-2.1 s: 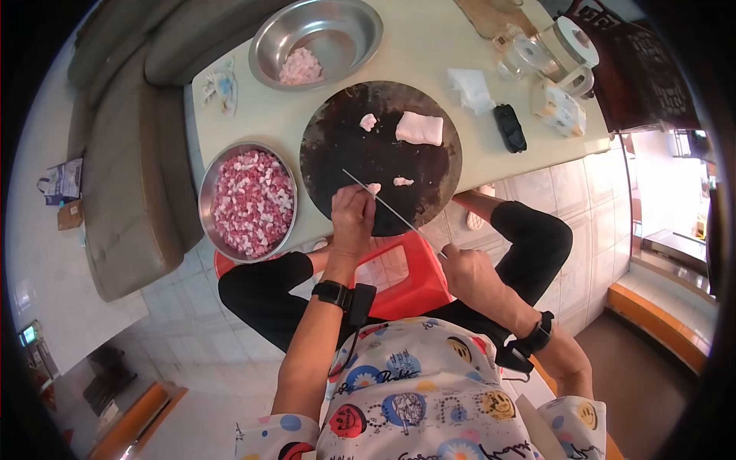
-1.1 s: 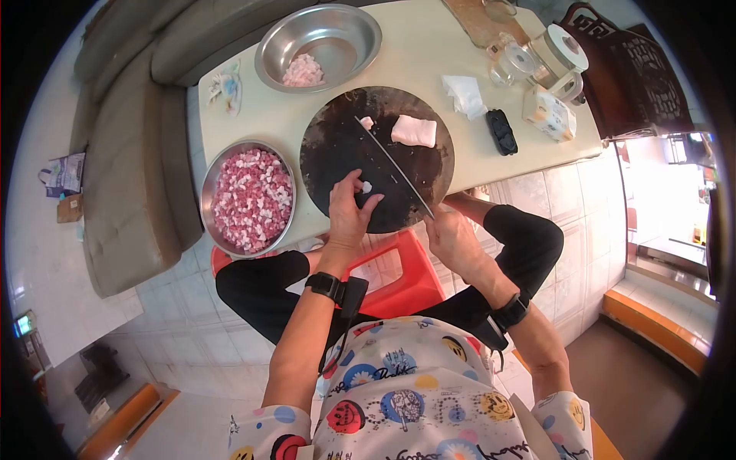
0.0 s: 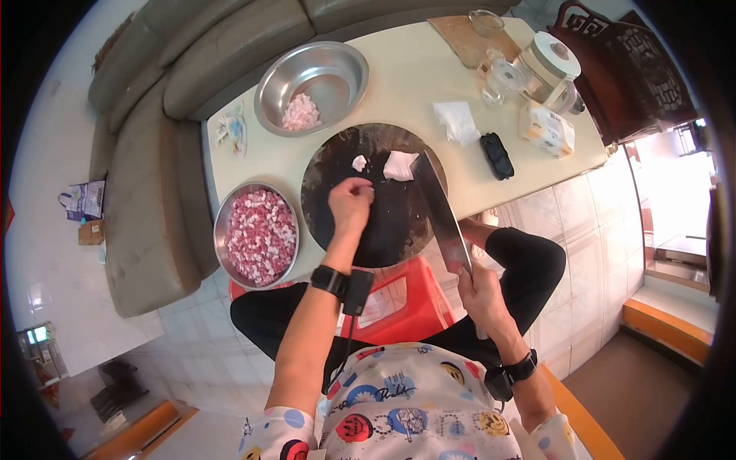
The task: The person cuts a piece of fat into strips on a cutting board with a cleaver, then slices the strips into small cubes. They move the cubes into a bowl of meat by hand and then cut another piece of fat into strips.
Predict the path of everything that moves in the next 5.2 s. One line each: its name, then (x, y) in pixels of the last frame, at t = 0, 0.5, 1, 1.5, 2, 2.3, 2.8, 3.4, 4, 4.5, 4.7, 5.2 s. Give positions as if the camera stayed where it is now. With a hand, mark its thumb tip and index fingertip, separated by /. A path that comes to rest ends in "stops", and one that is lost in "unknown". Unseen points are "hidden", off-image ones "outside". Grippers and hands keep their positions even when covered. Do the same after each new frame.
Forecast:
steel cleaver: (442, 214) (414, 192) (388, 211) (374, 231) (321, 201) (378, 203) (408, 214) (421, 205) (421, 207) (430, 213) (431, 207) (431, 200)
small chunk of fat: (359, 163) (362, 167) (355, 201) (359, 210) (358, 213) (361, 212) (358, 216) (289, 109) hidden hidden hidden hidden
thin scrap of fat: hidden hidden hidden hidden hidden (345, 217) (345, 217) (345, 217) (337, 215) (310, 153) (288, 100) hidden
left hand: (370, 188)/(370, 183) (361, 173)/(356, 170) (356, 209)/(353, 204) (356, 219)/(353, 217) (357, 218)/(352, 214) (346, 202)/(346, 195) (356, 218)/(358, 211) (281, 107)/(282, 104) (337, 227)/(338, 214) (312, 163)/(309, 158) (287, 113)/(284, 107) (352, 167)/(350, 158)
right hand: (462, 273)/(466, 280) (439, 252)/(444, 258) (417, 269)/(424, 266) (417, 279)/(427, 279) (374, 242)/(373, 235) (409, 260)/(415, 260) (432, 267)/(436, 272) (444, 261)/(446, 270) (442, 265)/(446, 275) (449, 270)/(453, 281) (450, 264)/(455, 276) (451, 259)/(456, 269)

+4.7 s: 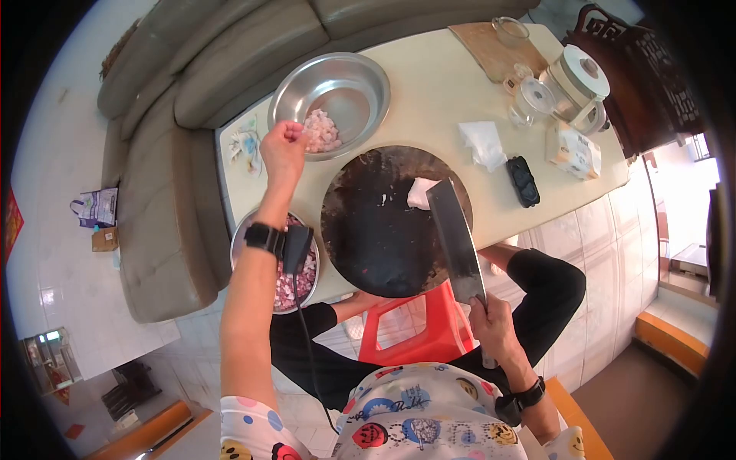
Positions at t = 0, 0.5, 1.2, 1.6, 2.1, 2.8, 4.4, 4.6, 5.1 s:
steel cleaver: (457, 243) (457, 236) (460, 261) (437, 283) (475, 279) (520, 272) (474, 301) (474, 301) (429, 259)
slab of pork fat: (424, 193) (424, 193) (424, 193) (424, 193) (424, 193) (431, 188) (365, 291) (369, 287) (387, 262)
left hand: (304, 137)/(300, 130) (374, 196)/(373, 186) (308, 242)/(306, 243) (273, 251)/(269, 249) (271, 245)/(270, 240) (425, 199)/(437, 182) (354, 285)/(362, 254) (361, 283)/(362, 252) (398, 285)/(398, 271)
right hand: (473, 303)/(477, 313) (475, 298)/(478, 308) (475, 319)/(476, 336) (458, 344)/(456, 353) (484, 343)/(480, 354) (513, 334)/(506, 340) (475, 355)/(476, 371) (476, 353)/(476, 368) (457, 321)/(464, 319)

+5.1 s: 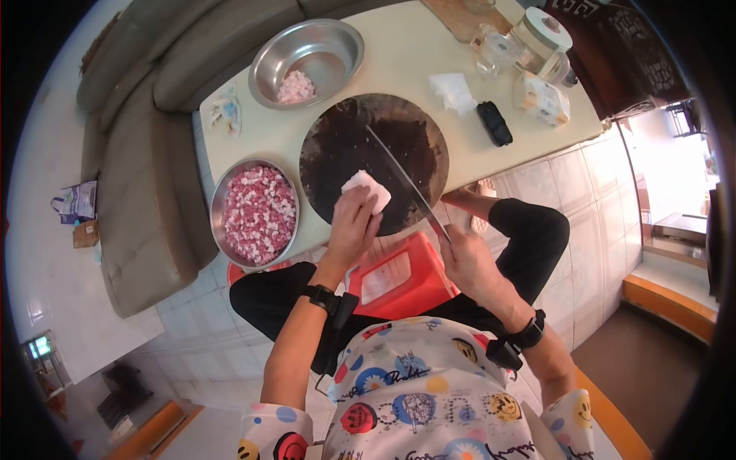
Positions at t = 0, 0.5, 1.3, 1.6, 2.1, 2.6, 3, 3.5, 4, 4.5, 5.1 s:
steel cleaver: (408, 181) (381, 192) (363, 183) (340, 166) (344, 170) (397, 149) (382, 195) (378, 195) (382, 206) (373, 197) (368, 193)
slab of pork fat: (367, 191) (372, 193) (369, 199) (367, 199) (366, 199) (371, 194) (370, 194) (371, 199) (369, 202) (366, 204) (364, 206)
left hand: (379, 218)/(378, 201) (372, 198)/(369, 186) (372, 197)/(368, 182) (373, 198)/(369, 182) (372, 201)/(368, 184) (371, 201)/(367, 188) (372, 201)/(368, 188) (370, 202)/(367, 188) stops
right hand: (443, 242)/(451, 241) (436, 247)/(439, 242) (415, 228)/(417, 220) (395, 212)/(396, 202) (394, 219)/(395, 209) (428, 203)/(436, 206) (431, 247)/(435, 240) (430, 246)/(435, 238) (438, 255)/(441, 247) (428, 244)/(428, 234) (423, 242)/(423, 232)

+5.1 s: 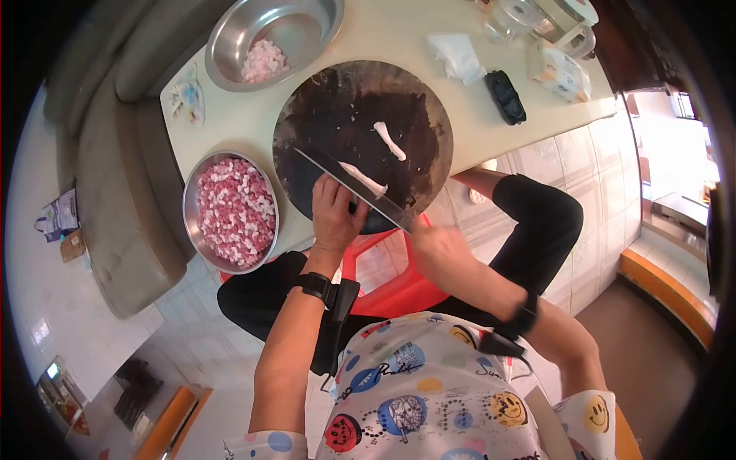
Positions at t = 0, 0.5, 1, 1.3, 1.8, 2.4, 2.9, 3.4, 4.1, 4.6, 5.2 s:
steel cleaver: (357, 189) (335, 180) (378, 179) (371, 205) (321, 174) (354, 194) (362, 191) (368, 201) (349, 193) (360, 196) (392, 154)
strip of pork fat: hidden hidden hidden hidden hidden hidden hidden (357, 183) (357, 183) (357, 183) (369, 157)
left hand: (363, 194)/(356, 175) (363, 199)/(356, 181) (359, 200)/(351, 185) (359, 200)/(350, 185) (363, 198)/(352, 178) (366, 198)/(353, 179) (362, 199)/(351, 186) (361, 204)/(351, 192) (361, 203)/(351, 188) (357, 204)/(347, 188) (357, 201)/(341, 186)
right hand: (424, 246)/(424, 235) (402, 234)/(401, 222) (437, 245)/(441, 240) (433, 260)/(437, 256) (391, 222)/(391, 213) (418, 248)/(417, 238) (421, 241)/(424, 232) (428, 256)/(435, 252) (419, 243)/(418, 232) (420, 243)/(419, 236) (430, 205)/(435, 209)

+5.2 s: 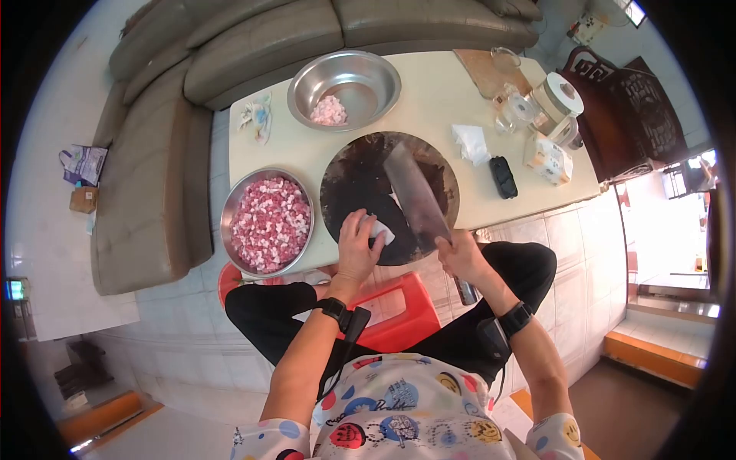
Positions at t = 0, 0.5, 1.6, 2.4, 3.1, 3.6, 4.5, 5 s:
steel cleaver: (417, 198) (451, 193) (439, 194) stops
slab of pork fat: (378, 232) (379, 228) (375, 185) stops
left hand: (382, 234)/(373, 217) (372, 234)/(374, 217) (263, 218)/(262, 213) (282, 210)/(280, 192) (284, 219)/(283, 191) (268, 225)/(269, 207) (269, 208)/(261, 187) (278, 254)/(256, 227)
right hand: (439, 239)/(442, 244) (464, 226)/(462, 231) (454, 232)/(455, 236) stops

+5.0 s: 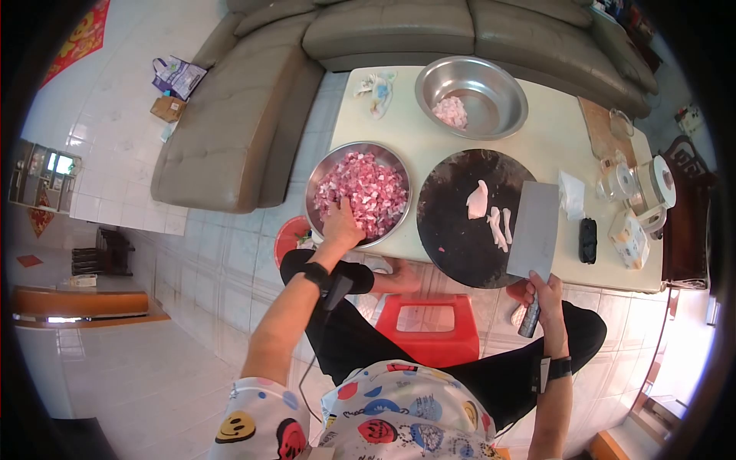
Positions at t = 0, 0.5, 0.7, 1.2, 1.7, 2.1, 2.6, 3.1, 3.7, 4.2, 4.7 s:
left hand: (357, 229)/(346, 195) (365, 191)/(359, 171) (376, 214)/(389, 187) (341, 200)/(341, 179) (375, 219)/(379, 202) (351, 180)/(340, 160) (365, 185)/(369, 168) (371, 201)/(380, 194) (353, 199)/(356, 192) (373, 211)/(376, 189) (343, 185)/(345, 166)

